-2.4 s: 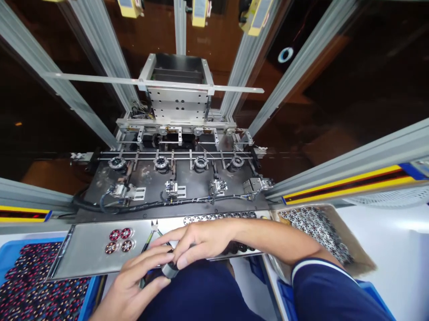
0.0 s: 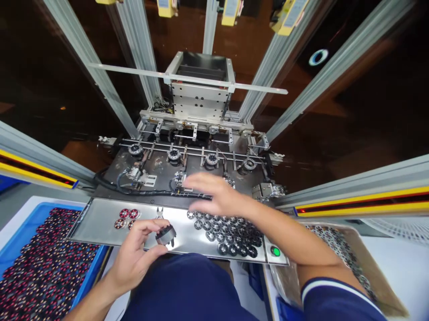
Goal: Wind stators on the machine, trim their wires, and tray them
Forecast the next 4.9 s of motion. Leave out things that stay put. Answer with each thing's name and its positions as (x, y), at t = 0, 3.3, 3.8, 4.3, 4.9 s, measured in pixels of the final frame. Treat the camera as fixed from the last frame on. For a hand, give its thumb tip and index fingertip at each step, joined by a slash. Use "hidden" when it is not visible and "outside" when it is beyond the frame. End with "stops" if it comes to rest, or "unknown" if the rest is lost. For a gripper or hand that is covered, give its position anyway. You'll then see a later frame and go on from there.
black stator core: (166, 235) (250, 165) stops
right hand: (193, 203)/(184, 182) (260, 181)/(248, 166) (230, 166)/(213, 161) (213, 160)/(202, 155) (182, 157)/(173, 155)

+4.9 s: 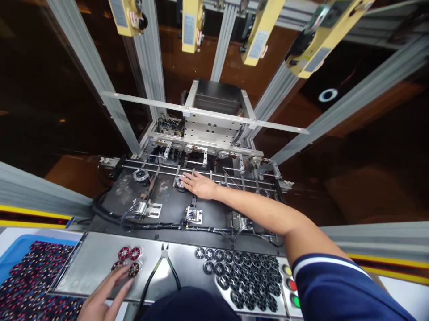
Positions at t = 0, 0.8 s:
left hand: (128, 288)/(130, 267) (105, 255)/(101, 246)
right hand: (191, 187)/(181, 184) outside/(300, 302)

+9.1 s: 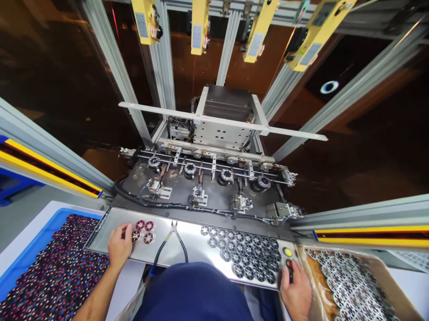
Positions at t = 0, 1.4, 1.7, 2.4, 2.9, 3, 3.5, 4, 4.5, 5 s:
left hand: (131, 226)/(129, 224) (131, 226)/(129, 225) (128, 226)/(128, 226) (107, 225)/(110, 219) (142, 177)/(144, 172) (150, 173)/(152, 165) (153, 173)/(157, 162) (152, 171)/(151, 161) (186, 183)/(186, 173) (191, 182)/(194, 170)
right hand: (282, 269)/(290, 260) (287, 278)/(291, 266) (289, 261)/(292, 251) (152, 169)/(154, 168) (158, 160)/(161, 159) (158, 158)/(162, 157) (154, 157)/(158, 157) (196, 175)/(194, 172) (193, 172)/(194, 168) (195, 162)/(198, 161)

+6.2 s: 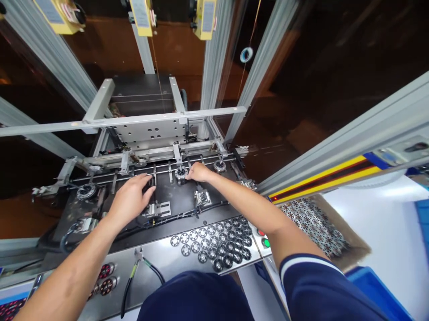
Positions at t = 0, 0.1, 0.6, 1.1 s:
left hand: (153, 187)/(150, 177) (161, 186)/(159, 177) (184, 189)/(184, 175) (184, 192)/(185, 175)
right hand: (185, 174)/(187, 172) (185, 174)/(187, 172) (179, 162)/(182, 161) (183, 164)/(185, 163)

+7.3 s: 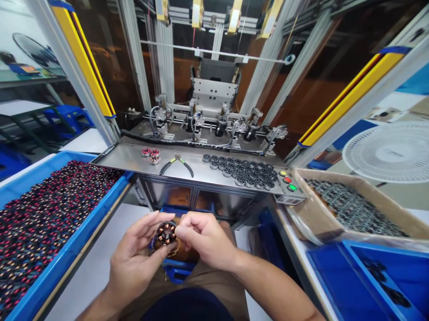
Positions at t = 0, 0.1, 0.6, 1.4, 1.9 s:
copper-wound stator: (166, 235) (167, 235) (175, 238) (189, 244) (187, 225)
left hand: (169, 243)/(156, 215) (170, 244)/(157, 215) (179, 245)/(165, 215) (188, 251)/(183, 215) (187, 236)/(185, 211)
right hand: (173, 231)/(183, 240) (177, 235)/(187, 244) (185, 284)/(183, 259) (201, 246)/(204, 249) (193, 240)/(199, 248)

